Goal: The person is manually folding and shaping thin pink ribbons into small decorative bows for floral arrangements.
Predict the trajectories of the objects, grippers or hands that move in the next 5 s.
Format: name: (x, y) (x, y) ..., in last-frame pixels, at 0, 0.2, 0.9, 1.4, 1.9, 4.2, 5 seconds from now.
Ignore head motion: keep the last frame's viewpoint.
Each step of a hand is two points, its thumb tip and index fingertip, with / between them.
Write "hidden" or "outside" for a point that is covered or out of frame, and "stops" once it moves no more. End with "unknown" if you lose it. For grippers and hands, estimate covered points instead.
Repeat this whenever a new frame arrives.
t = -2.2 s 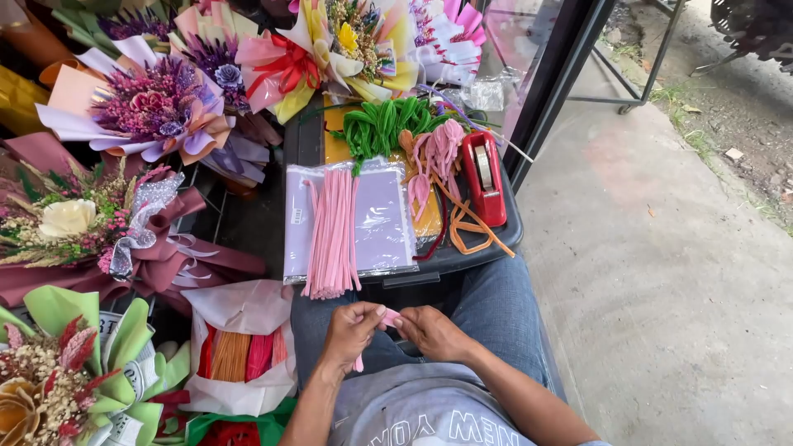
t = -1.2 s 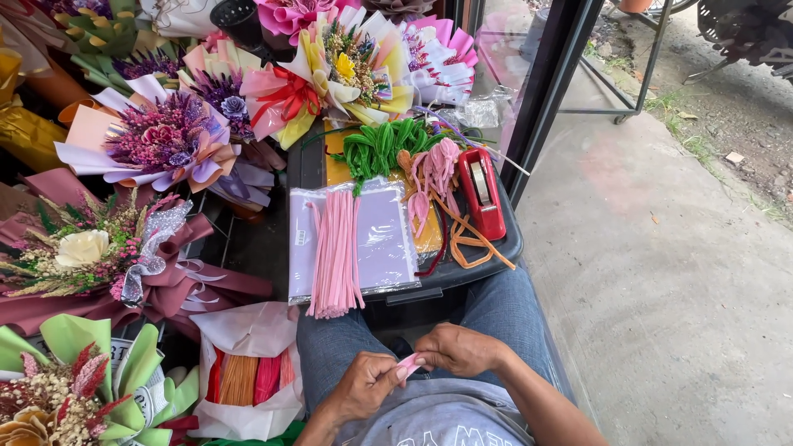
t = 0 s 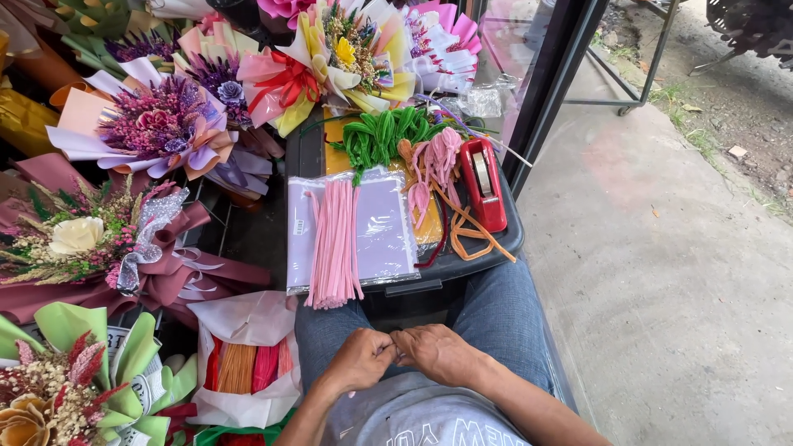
folded bunch of pink pipe cleaners: (389, 349) (389, 352) (392, 363) (408, 376) (410, 383) (353, 337) hidden
left hand: (392, 349)/(377, 362) (399, 351)/(387, 372) (399, 352)/(396, 378) (412, 380)/(392, 379) (415, 385)/(392, 389) (347, 317)/(356, 327) (336, 254)/(322, 257)
right hand: (394, 361)/(403, 351) (403, 354)/(412, 356) (407, 359)/(412, 367) (413, 373)/(429, 378) (413, 385)/(430, 385) unknown

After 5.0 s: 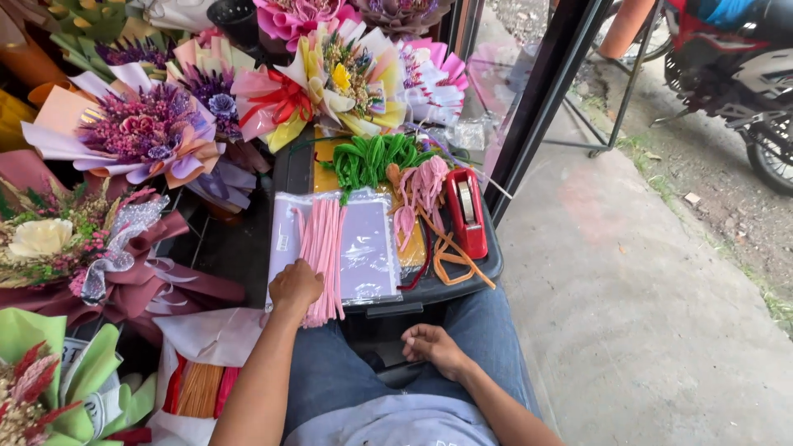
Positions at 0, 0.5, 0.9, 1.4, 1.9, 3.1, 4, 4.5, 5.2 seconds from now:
folded bunch of pink pipe cleaners: hidden hidden hidden hidden hidden (354, 335) (370, 288) (367, 289) (369, 295)
single long pink pipe cleaner: hidden hidden hidden (308, 232) (307, 255) (401, 242) (405, 293) stops
left hand: (320, 273)/(305, 274) (315, 289)/(318, 286) (317, 268)/(310, 266) (301, 248)/(299, 250) (311, 275)/(314, 277) (368, 310)/(373, 312) (370, 278)/(376, 273) (369, 281)/(372, 285) (372, 283)/(378, 287)
right hand: (406, 339)/(403, 339) (407, 340)/(403, 340) (406, 341)/(402, 339) (405, 342)/(401, 341) (403, 343)/(399, 340) (379, 240)/(369, 234) (377, 308)/(380, 303) (382, 303)/(384, 298) (378, 299)/(379, 299)

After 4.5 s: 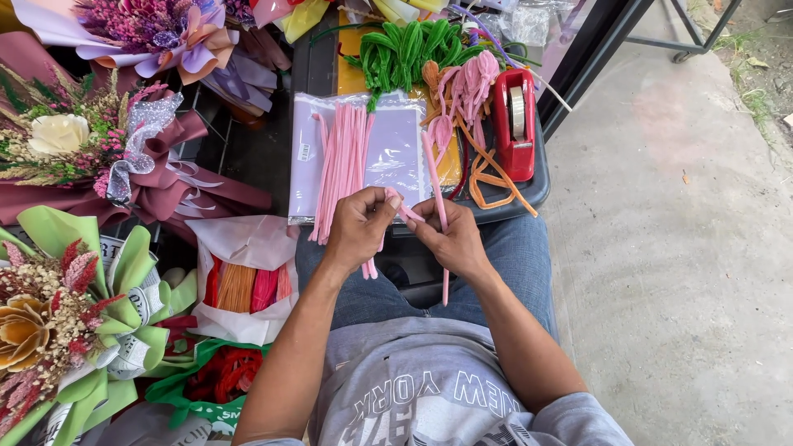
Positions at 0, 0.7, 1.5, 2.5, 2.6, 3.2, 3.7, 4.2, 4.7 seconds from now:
folded bunch of pink pipe cleaners: (395, 208) (397, 215) (393, 211) (398, 220) (397, 219) (406, 225) (406, 229) (406, 240) (392, 254)
single long pink pipe cleaner: (441, 213) (437, 216) (414, 230) (411, 219) (408, 217) (397, 209) (393, 215) (393, 223) (380, 225)
left hand: (397, 199)/(401, 204) (401, 203)/(407, 207) (390, 199)/(398, 185) (403, 211)/(394, 203) (402, 209)/(396, 201) (407, 224)/(404, 235) (406, 237)/(406, 244) (401, 247)/(403, 257) (368, 169)/(396, 170)
right hand: (411, 225)/(413, 219) (407, 220)/(407, 219) (409, 231)/(390, 216) (409, 219)/(407, 208) (410, 221)/(410, 204) (419, 222)/(415, 222) (411, 223)/(404, 216) (405, 230)/(400, 227) (397, 249)/(392, 254)

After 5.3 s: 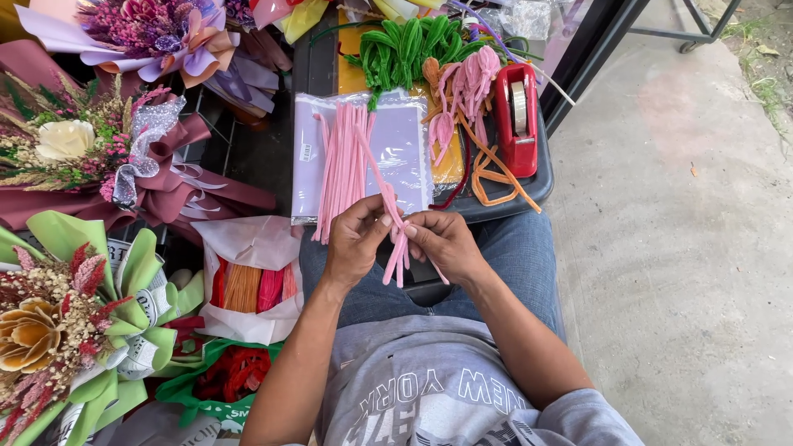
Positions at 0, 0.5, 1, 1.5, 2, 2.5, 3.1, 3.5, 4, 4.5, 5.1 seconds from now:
folded bunch of pink pipe cleaners: (398, 233) (401, 230) (404, 219) (399, 220) (409, 226) (413, 224) (413, 236) (413, 237) (412, 238) (413, 240) (383, 239)
single long pink pipe cleaner: (392, 211) (399, 212) (419, 206) (409, 227) (400, 200) (401, 201) (400, 218) (397, 221) (399, 220) (402, 221) (406, 229)
left hand: (392, 217)/(395, 200) (393, 212)/(397, 208) (394, 216)/(392, 216) (386, 189)/(386, 193) (404, 215)/(406, 214) (398, 226)/(406, 224) (410, 232)/(415, 233) (409, 226)/(406, 250) (409, 227)/(409, 243) (416, 227)/(414, 242) (389, 225)/(394, 238)
right hand: (405, 227)/(399, 233) (411, 224)/(406, 228) (423, 212)/(421, 220) (422, 236)/(418, 234) (416, 217)/(413, 221) (422, 213)/(418, 216) (416, 223)/(410, 223) (414, 225)/(408, 221) (416, 232)/(418, 225) (419, 229)/(418, 220) (459, 228)/(458, 219)

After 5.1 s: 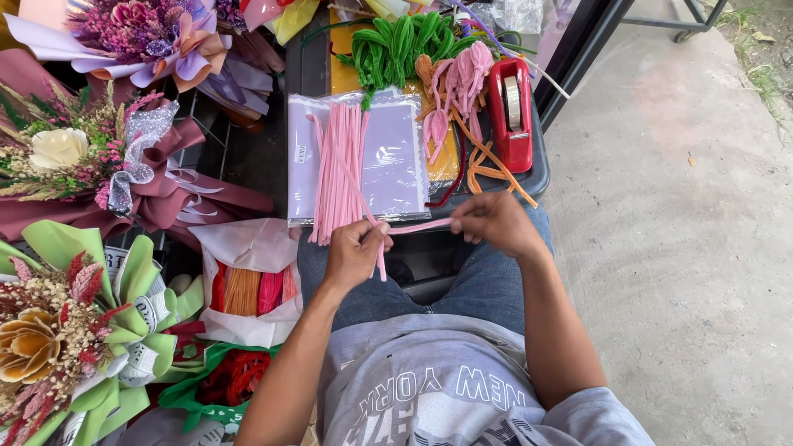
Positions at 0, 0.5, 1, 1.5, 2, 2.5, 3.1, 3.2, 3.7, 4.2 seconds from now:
folded bunch of pink pipe cleaners: (379, 240) (400, 260) (402, 262) (401, 263) (401, 263) (402, 263) (413, 248) (418, 248) (423, 246) (429, 252)
single long pink pipe cleaner: (403, 229) (417, 241) (415, 234) (416, 234) (416, 233) (413, 230) (424, 222) (427, 223) (433, 223) (441, 226)
left hand: (385, 226)/(390, 239) (408, 253)/(407, 271) (411, 261)/(406, 278) (410, 263)/(404, 281) (409, 263)/(403, 282) (411, 262)/(402, 280) (416, 241)/(420, 267) (422, 242)/(425, 268) (423, 245)/(430, 266) (428, 252)/(435, 272)
right hand: (455, 227)/(454, 217) (430, 186)/(422, 189) (421, 194)/(404, 193) (417, 198)/(403, 196) (420, 196)/(401, 197) (416, 198)/(399, 199) (450, 169)/(447, 173) (450, 166)/(451, 172) (443, 183)/(447, 192) (462, 176)/(460, 194)

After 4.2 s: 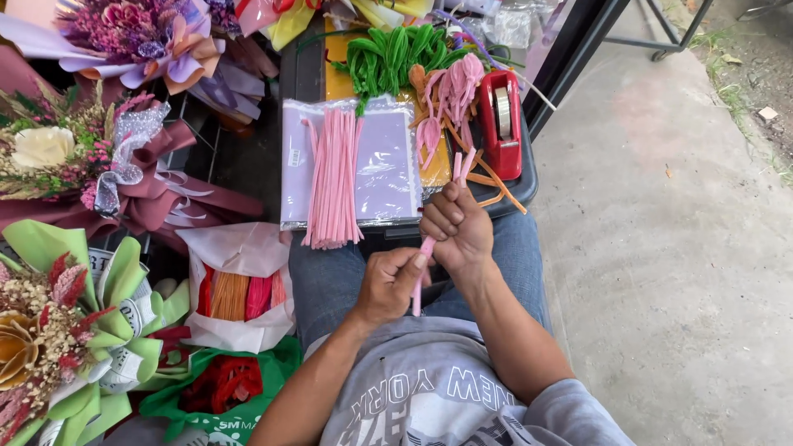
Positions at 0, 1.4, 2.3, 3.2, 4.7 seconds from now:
folded bunch of pink pipe cleaners: (424, 254) (396, 242) (406, 242) (403, 258) (415, 256)
single long pink pipe cleaner: (436, 228) (403, 219) (419, 274) (419, 224) (412, 234)
left hand: (423, 253)/(430, 274) (404, 242)/(404, 243) (401, 242)/(407, 242) (408, 260)/(412, 264) (409, 255)/(413, 255)
right hand: (456, 181)/(455, 198) (402, 227)/(408, 230) (411, 235)/(415, 253) (435, 169)/(424, 178) (407, 240)/(408, 248)

